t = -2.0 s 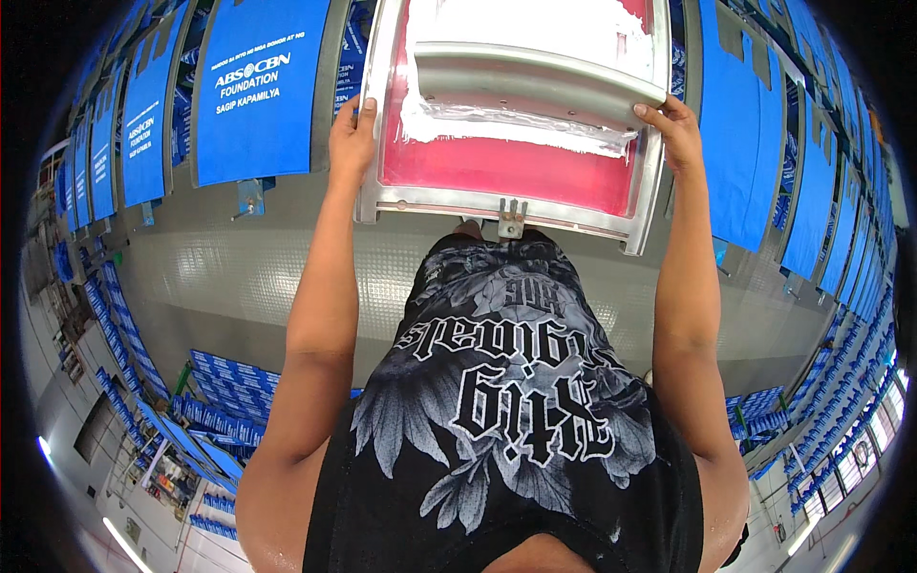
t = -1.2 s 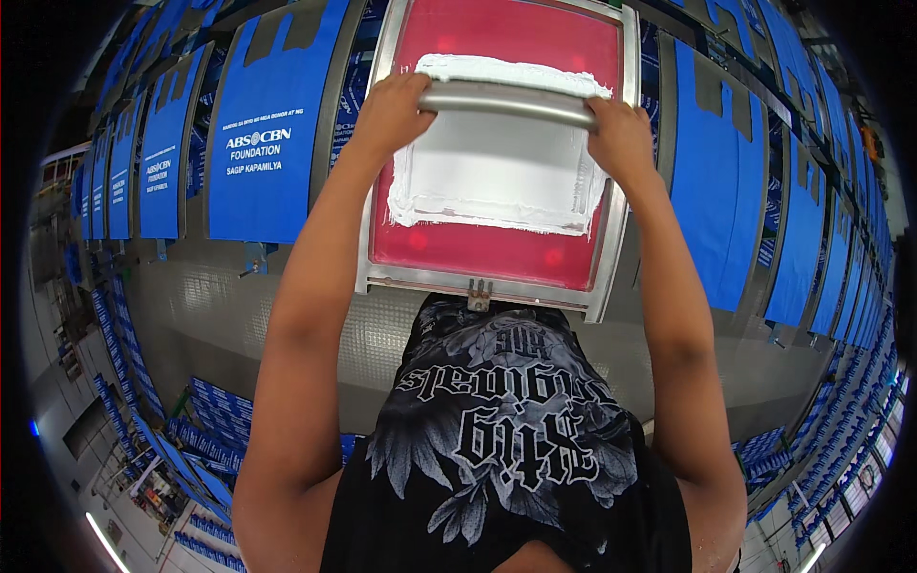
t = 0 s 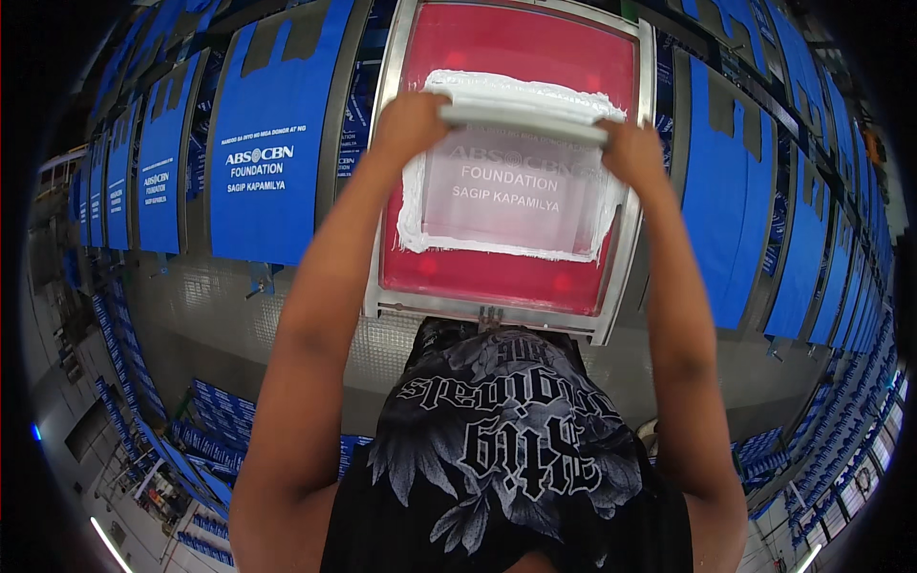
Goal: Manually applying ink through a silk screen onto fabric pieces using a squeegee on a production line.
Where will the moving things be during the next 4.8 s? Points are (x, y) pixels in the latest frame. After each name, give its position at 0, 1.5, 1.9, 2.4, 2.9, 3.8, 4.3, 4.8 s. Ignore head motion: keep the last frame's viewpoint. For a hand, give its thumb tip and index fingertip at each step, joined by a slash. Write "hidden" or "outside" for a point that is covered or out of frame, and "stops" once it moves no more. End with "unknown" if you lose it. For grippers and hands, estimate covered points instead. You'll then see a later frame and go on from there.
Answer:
red silk screen with aluminum frame: (512, 158) (510, 154) (513, 142) (490, 162) (663, 203) (687, 221) (704, 228) (800, 365)
metal-handled squeegee: (521, 120) (511, 97) (502, 258) (498, 185) (677, 240) (707, 234) (718, 246) (796, 408)
left hand: (451, 132)/(444, 114) (503, 338)/(499, 355) (495, 321)/(489, 340) (351, 218)/(341, 215) (539, 242)/(532, 229) (617, 238)/(597, 229) (643, 270)/(627, 253) (778, 356)/(769, 323)
right hand: (611, 156)/(596, 134) (590, 124)/(569, 96) (562, 277)/(556, 252) (595, 208)/(595, 190) (738, 276)/(738, 259) (756, 260)/(754, 243) (772, 279)/(771, 259) (805, 455)/(810, 447)

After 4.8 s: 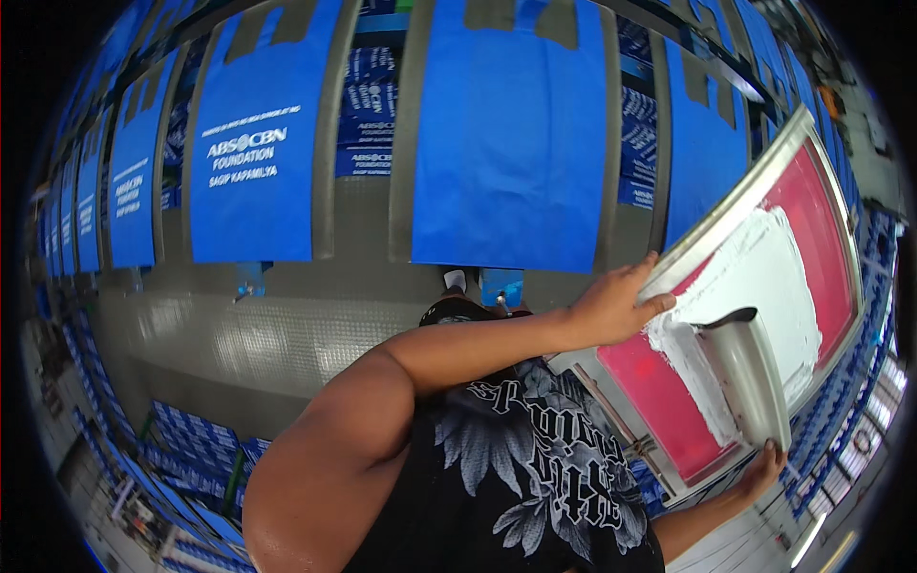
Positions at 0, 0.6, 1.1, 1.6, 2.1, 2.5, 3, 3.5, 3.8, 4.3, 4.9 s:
red silk screen with aluminum frame: (738, 318) (665, 206) (523, 144) (515, 166) (524, 145) stops
metal-handled squeegee: (748, 380) (677, 266) (537, 174) (528, 164) (535, 198) (541, 153) (530, 254) (526, 242) (540, 82) (539, 99) (539, 86)
left hand: (665, 298)/(647, 252) (535, 221)/(521, 189) (376, 207)/(372, 198) (374, 192)/(372, 187) (400, 205)/(370, 182) (453, 150)/(453, 128) (442, 264)/(452, 235) (436, 230)/(445, 204) (470, 94)/(460, 75) (466, 107)/(459, 86) (467, 94)/(457, 72)
right hand: (768, 442)/(777, 430) (735, 326)/(743, 306) (630, 193)/(628, 178) (623, 185)/(622, 167) (627, 213)/(628, 193) (634, 180)/(619, 157) (620, 262)/(603, 238) (618, 243)/(600, 222) (623, 126)/(608, 103) (622, 131)/(606, 110) (623, 118)/(605, 98)

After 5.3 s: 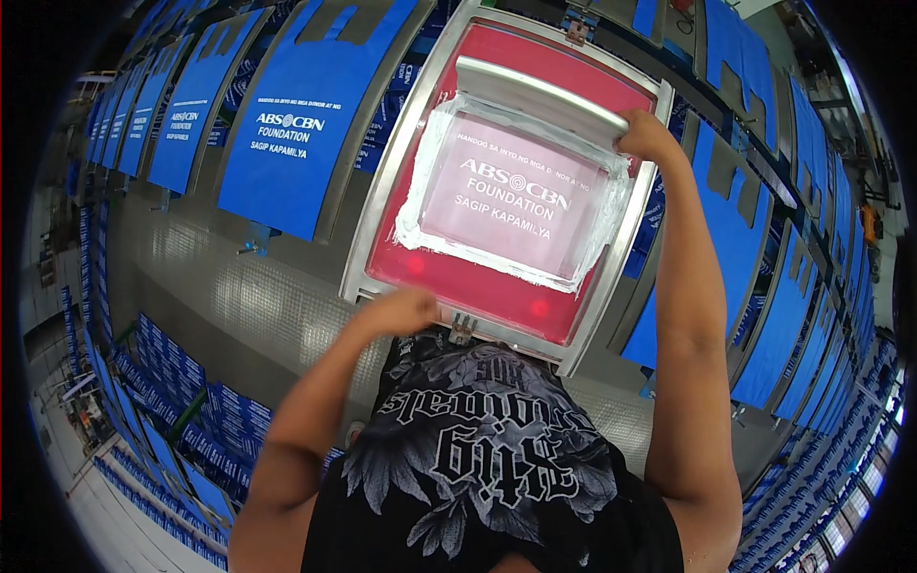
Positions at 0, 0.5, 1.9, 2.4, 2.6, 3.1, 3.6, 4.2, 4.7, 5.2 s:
red silk screen with aluminum frame: (513, 182) (520, 182) (680, 271) (675, 270) (671, 271) (678, 265) stops
metal-handled squeegee: (545, 103) (521, 156) (688, 304) (696, 287) (692, 288) (688, 297) (718, 277) (690, 313) (681, 338) (679, 357)
left hand: (451, 303)/(431, 306) (477, 345)/(467, 366) (583, 283)/(573, 265) (609, 275)/(591, 263) (609, 276)/(596, 264) (613, 287)/(597, 262) (683, 259)/(687, 246) (650, 300)/(660, 287) (634, 324)/(651, 305) (637, 337)/(654, 324)
right hand: (626, 144)/(617, 114) (587, 192)/(570, 161) (731, 343)/(733, 327) (739, 320)/(740, 303) (736, 322)/(737, 307) (732, 329)/(733, 314) (750, 303)/(747, 286) (725, 335)/(723, 317) (717, 355)/(716, 337) (715, 370)/(713, 352)

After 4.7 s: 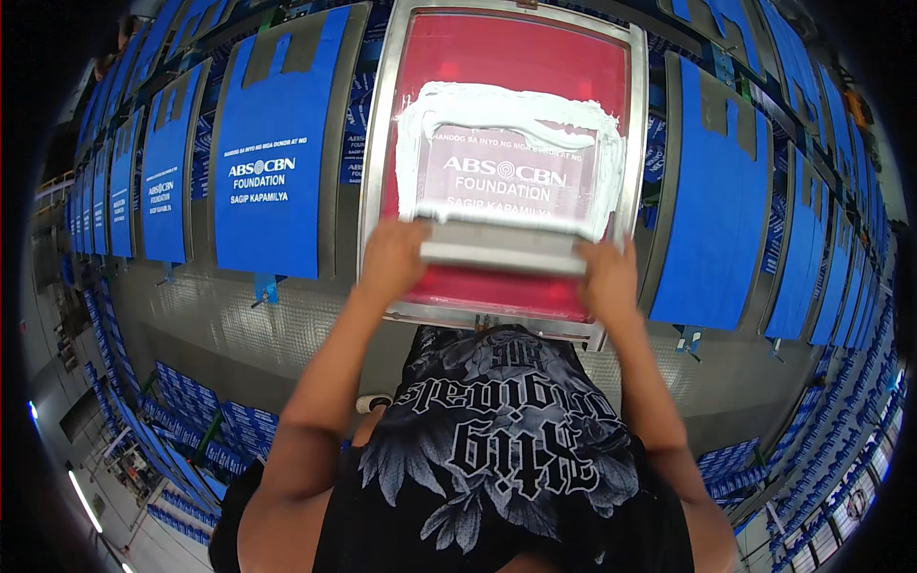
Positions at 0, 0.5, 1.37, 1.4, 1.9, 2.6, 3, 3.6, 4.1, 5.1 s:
red silk screen with aluminum frame: (507, 162) (507, 162) (505, 165) (507, 160) (510, 157) (496, 174) (521, 173) (511, 193) (516, 188) (513, 173)
metal-handled squeegee: (502, 249) (501, 275) (508, 74) (510, 70) (497, 273) (499, 194) (537, 210) (521, 186) (528, 201) (518, 283)
left hand: (417, 248)/(428, 219) (419, 261)/(431, 240) (490, 345)/(479, 356) (491, 340)/(485, 352) (500, 336)/(496, 353) (350, 222)/(344, 214) (385, 235)/(381, 218) (372, 221)/(366, 212) (386, 229)/(365, 213) (440, 287)/(449, 262)
right hand: (592, 261)/(578, 236) (592, 283)/(578, 258) (594, 102)/(579, 71) (587, 97)/(570, 68) (562, 285)/(543, 260) (593, 218)/(593, 202) (630, 236)/(630, 216) (616, 210)/(616, 189) (612, 219)/(614, 202) (607, 282)/(593, 260)

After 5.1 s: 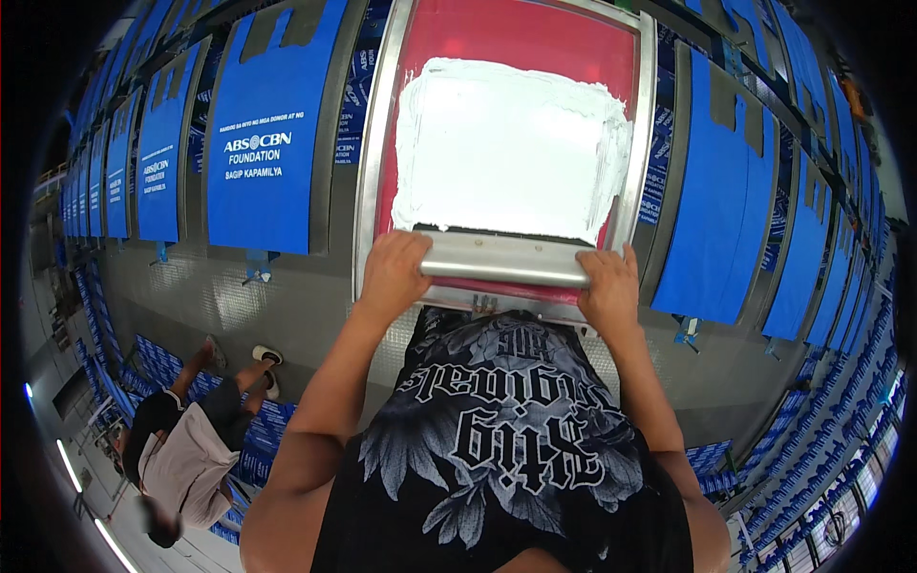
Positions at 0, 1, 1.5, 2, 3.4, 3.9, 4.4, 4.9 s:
red silk screen with aluminum frame: (509, 146) (509, 146) (509, 146) (507, 144) (522, 150) (533, 157) (532, 173) (538, 165)
metal-handled squeegee: (503, 261) (507, 223) (530, 77) (518, 49) (532, 177) (547, 191) (540, 179) (558, 183)
left hand: (420, 257)/(431, 231) (421, 216)/(427, 192) (460, 85)/(445, 59) (488, 319)/(482, 334) (371, 207)/(363, 192) (409, 200)/(408, 188) (407, 182)/(406, 174) (436, 192)/(418, 178)
right hand: (599, 271)/(586, 246) (607, 245)/(594, 218) (627, 107)/(612, 87) (601, 80)/(584, 48) (629, 209)/(627, 188) (630, 219)/(632, 196) (622, 205)/(625, 187) (634, 217)/(637, 195)

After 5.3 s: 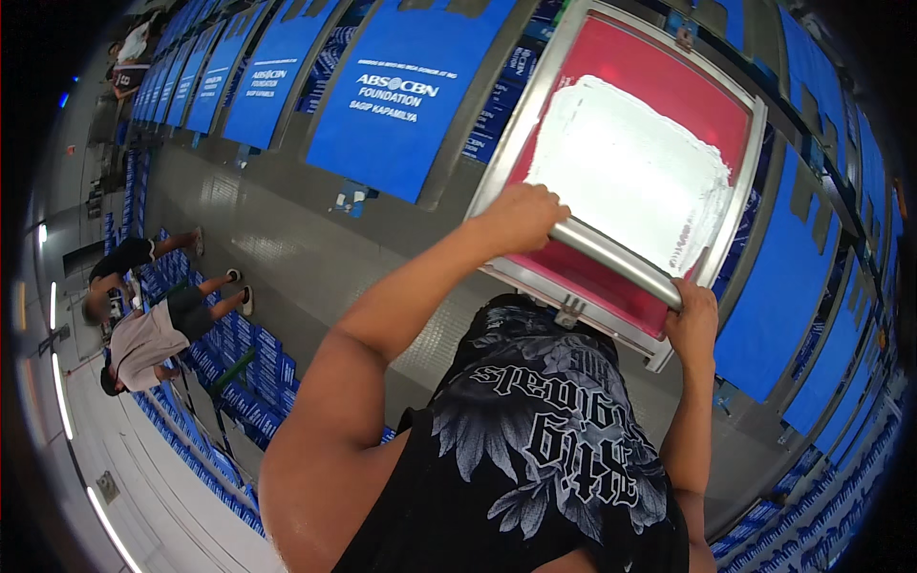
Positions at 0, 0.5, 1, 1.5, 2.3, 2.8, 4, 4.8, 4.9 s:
red silk screen with aluminum frame: (626, 175) (626, 175) (626, 175) (626, 175) (626, 175) (624, 179) (611, 168) (749, 284) (749, 278)
metal-handled squeegee: (613, 261) (620, 207) (661, 137) (652, 144) (659, 116) (649, 93) (611, 209) (756, 327) (755, 317)
left hand: (547, 227)/(557, 210) (543, 194)/(558, 172) (597, 124)/(593, 106) (591, 128)/(592, 110) (605, 92)/(600, 57) (569, 323)/(559, 336) (472, 172)/(460, 165) (690, 300)/(678, 280) (690, 292)/(673, 272)
right hand: (681, 306)/(682, 278) (684, 259)/(681, 238) (718, 196)/(712, 174) (712, 199)/(705, 177) (728, 169)/(718, 144) (710, 140)/(702, 115) (677, 256)/(679, 243) (791, 368)/(792, 353) (791, 358)/(793, 343)

